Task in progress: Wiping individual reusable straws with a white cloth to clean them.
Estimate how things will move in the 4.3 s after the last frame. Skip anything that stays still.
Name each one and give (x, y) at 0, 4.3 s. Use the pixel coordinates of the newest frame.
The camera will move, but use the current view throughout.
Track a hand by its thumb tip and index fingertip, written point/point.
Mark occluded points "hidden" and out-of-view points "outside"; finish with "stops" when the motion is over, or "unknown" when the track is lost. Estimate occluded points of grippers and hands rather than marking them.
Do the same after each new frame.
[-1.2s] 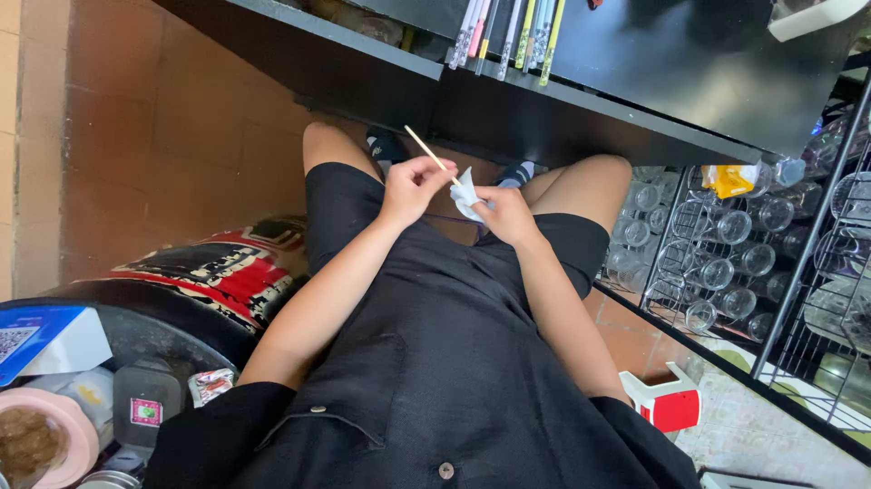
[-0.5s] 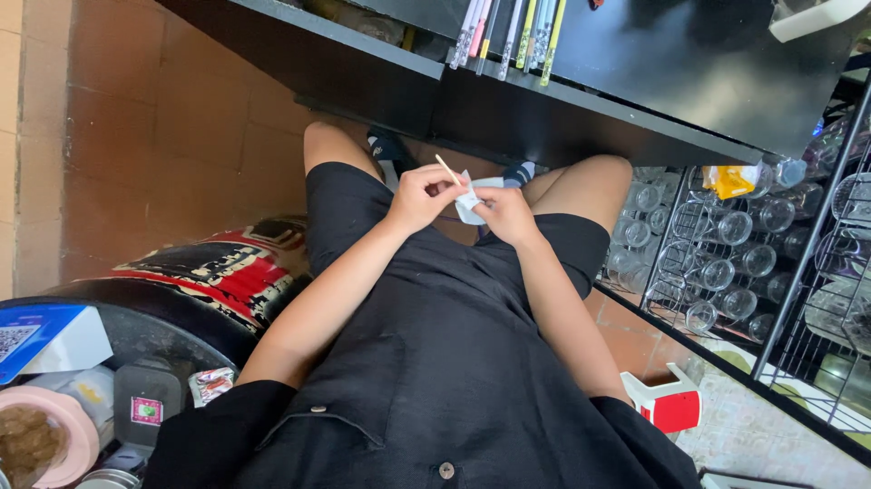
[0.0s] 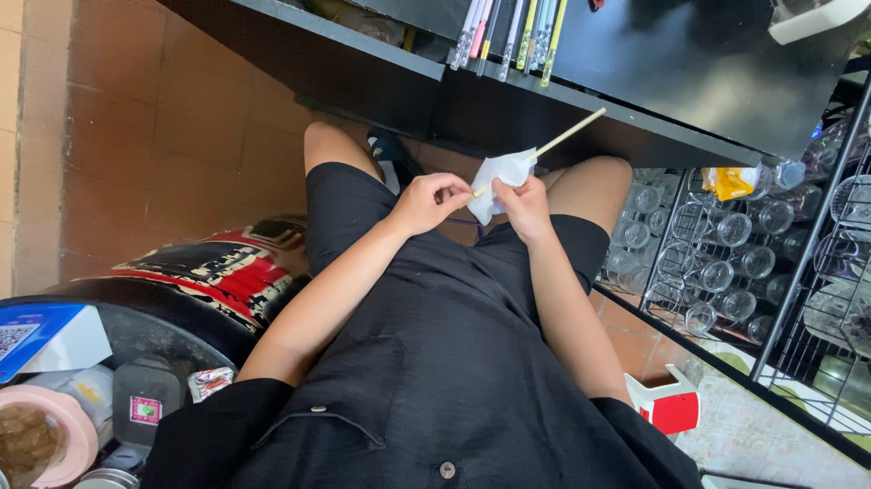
white cloth: (499, 179) (519, 168)
pale yellow straw: (540, 151) outside
right hand: (497, 180)/(493, 179) (531, 163)/(509, 166)

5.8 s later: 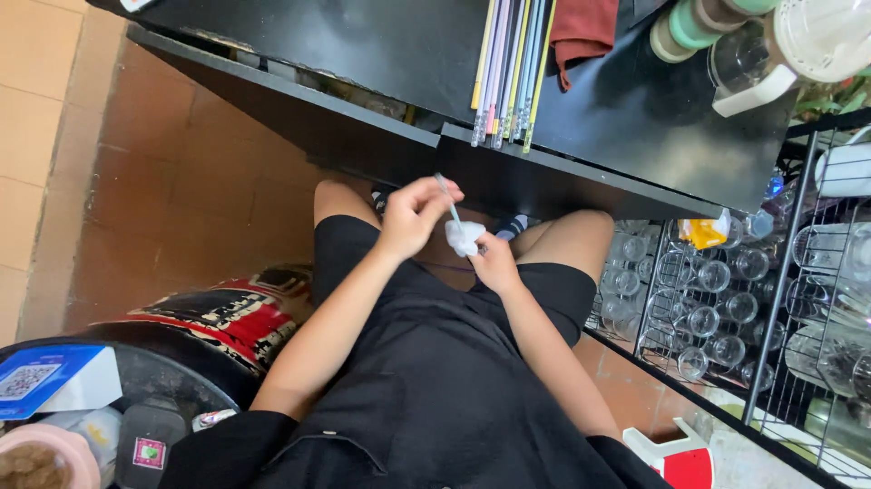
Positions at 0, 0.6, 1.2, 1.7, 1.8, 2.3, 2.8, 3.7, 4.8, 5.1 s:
white cloth: (464, 238) (473, 235) (506, 222) (547, 221) (540, 217) (548, 218) (519, 223) (554, 222) (519, 219) (516, 228)
light blue straw: (453, 212) (458, 219) (494, 221) (505, 229) (504, 227) (501, 232) (506, 222) (503, 216) (511, 222) (514, 226)
left hand: (445, 198)/(451, 187) (454, 216)/(460, 204) (460, 245)/(463, 243) (454, 251)/(461, 243) (455, 253)/(461, 248) (453, 265)/(455, 257) (456, 238)/(456, 232) (443, 213)/(448, 224) (465, 247)/(464, 245) (467, 255)/(465, 250)
right hand: (464, 247)/(460, 237) (466, 243)/(460, 236) (493, 225)/(504, 210) (535, 219)/(546, 210) (523, 220)/(533, 210) (533, 218)/(540, 209) (509, 221)/(510, 213) (551, 218)/(545, 209) (524, 225)/(512, 214) (510, 227)/(508, 220)

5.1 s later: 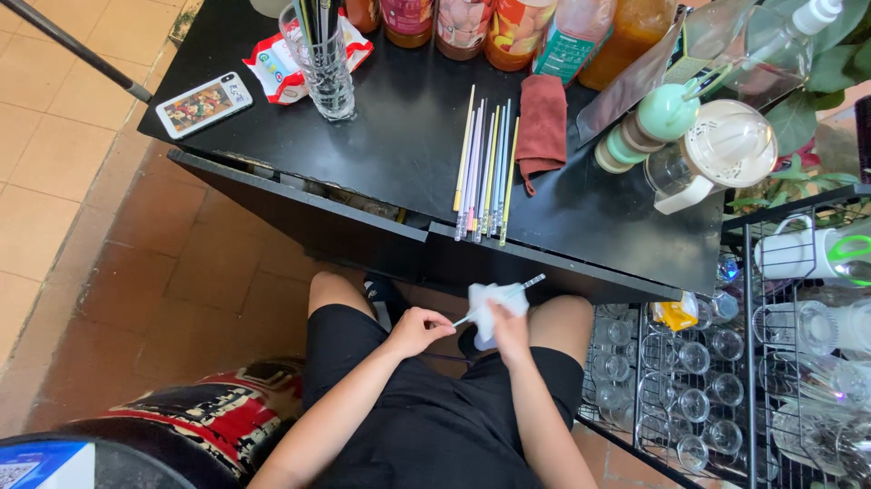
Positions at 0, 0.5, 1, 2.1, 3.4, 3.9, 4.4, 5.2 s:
white cloth: (497, 304) (536, 297) (540, 295) (524, 293) (516, 296) (549, 294) (524, 297) (527, 290)
left hand: (451, 331)/(449, 327) (450, 331)/(447, 327) (448, 327)/(445, 323) (444, 320)/(448, 315) (449, 323)/(453, 317) (438, 318)/(441, 314) (442, 324)/(443, 316) (442, 324)/(443, 317)
right hand: (491, 304)/(489, 297) (536, 294)/(532, 284) (537, 295)/(532, 285) (516, 295)/(508, 297) (512, 300)/(506, 301) (542, 294)/(538, 290) (519, 297)/(515, 294) (518, 293)/(515, 286)

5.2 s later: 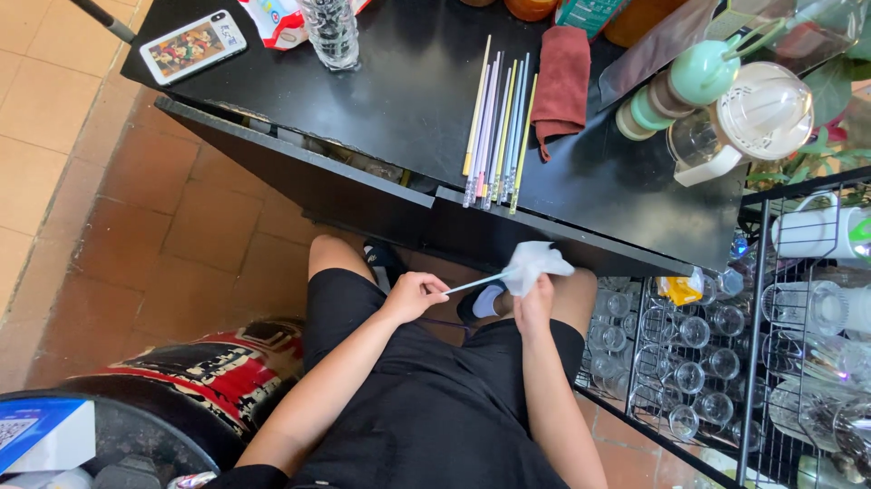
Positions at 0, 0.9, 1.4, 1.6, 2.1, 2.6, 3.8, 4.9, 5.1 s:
white cloth: (535, 265) (541, 268) (514, 270) (473, 281) (556, 272) (510, 268) (467, 280) (687, 281) (623, 276)
light blue straw: (495, 277) (497, 275) (501, 273) (513, 279) (500, 274) (504, 272) (493, 265) (636, 288) (618, 277)
left hand: (446, 297)/(447, 290) (441, 281)/(443, 278) (439, 274)/(443, 284) (449, 283)/(452, 294) (440, 276)/(443, 277) (443, 281)/(446, 280) (450, 293)/(450, 288) stops
right hand: (525, 267)/(523, 260) (530, 271)/(529, 263) (505, 273)/(502, 267) (470, 290)/(464, 283) (557, 272)/(556, 264) (500, 274)/(497, 270) (465, 287)/(463, 279) (656, 286)/(657, 274) (609, 287)/(608, 278)

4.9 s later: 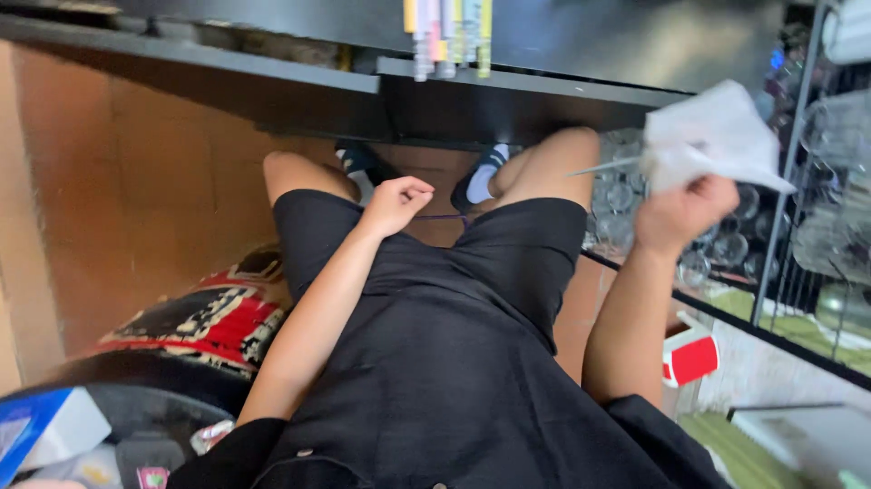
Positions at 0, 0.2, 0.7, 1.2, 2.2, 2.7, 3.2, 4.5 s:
white cloth: (710, 139) (629, 148) (521, 187) (449, 195) (470, 181) (457, 191) (474, 176) (438, 200)
light blue straw: (645, 160) (617, 150) (482, 152) (405, 174) (415, 169) (406, 174) (407, 177) (413, 176)
left hand: (429, 197)/(431, 190) (427, 199)/(430, 193) (423, 175)/(422, 144) (384, 157)/(397, 156) (361, 155)/(384, 162) (354, 155)/(376, 165) (349, 156)/(370, 164) (393, 162)/(406, 164)
right hand: (671, 152)/(671, 137) (612, 164)/(610, 153) (516, 193)/(519, 194) (448, 198)/(449, 194) (473, 174)/(464, 178) (449, 195)/(446, 192) (481, 163)/(470, 162) (434, 204)/(440, 205)

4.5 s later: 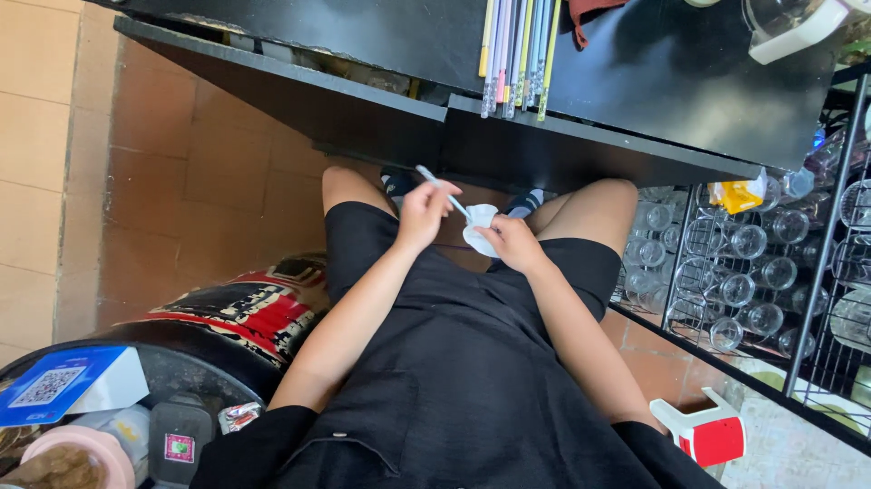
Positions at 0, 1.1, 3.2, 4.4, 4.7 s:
white cloth: (480, 228) (632, 194) (535, 205) (479, 221) (477, 218)
light blue straw: (456, 204) (535, 189) (488, 55) stops
left hand: (445, 188)/(456, 191) (461, 208)/(467, 214) unknown
right hand: (477, 232)/(482, 233) (624, 178)/(627, 163) (530, 206)/(524, 202) (481, 227)/(481, 223) (484, 221)/(483, 216)

